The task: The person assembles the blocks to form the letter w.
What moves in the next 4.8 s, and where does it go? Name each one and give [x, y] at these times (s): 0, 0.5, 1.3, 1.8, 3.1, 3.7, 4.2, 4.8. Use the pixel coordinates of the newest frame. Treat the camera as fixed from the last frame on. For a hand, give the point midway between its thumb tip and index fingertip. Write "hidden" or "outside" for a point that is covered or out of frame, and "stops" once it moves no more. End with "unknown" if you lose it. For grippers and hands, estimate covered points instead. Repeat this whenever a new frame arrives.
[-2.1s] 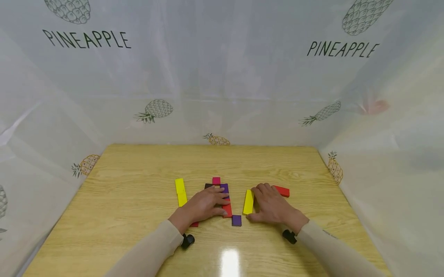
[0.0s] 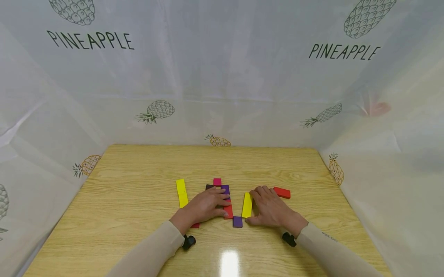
short red block: [282, 192] [282, 192] [282, 192] [279, 191] [283, 191] [279, 192] [277, 192] [258, 183]
right hand: [250, 209] [249, 209] [258, 200] [279, 194] [293, 200] [286, 198] [285, 197] [265, 187]

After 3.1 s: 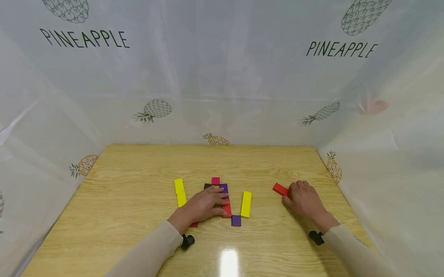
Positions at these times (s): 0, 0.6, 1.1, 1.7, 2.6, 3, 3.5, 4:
short red block: [281, 189] [277, 191] [276, 191] [256, 182] [249, 181] stops
right hand: [291, 198] [285, 196] [283, 195] [263, 185] [254, 182] [254, 185] stops

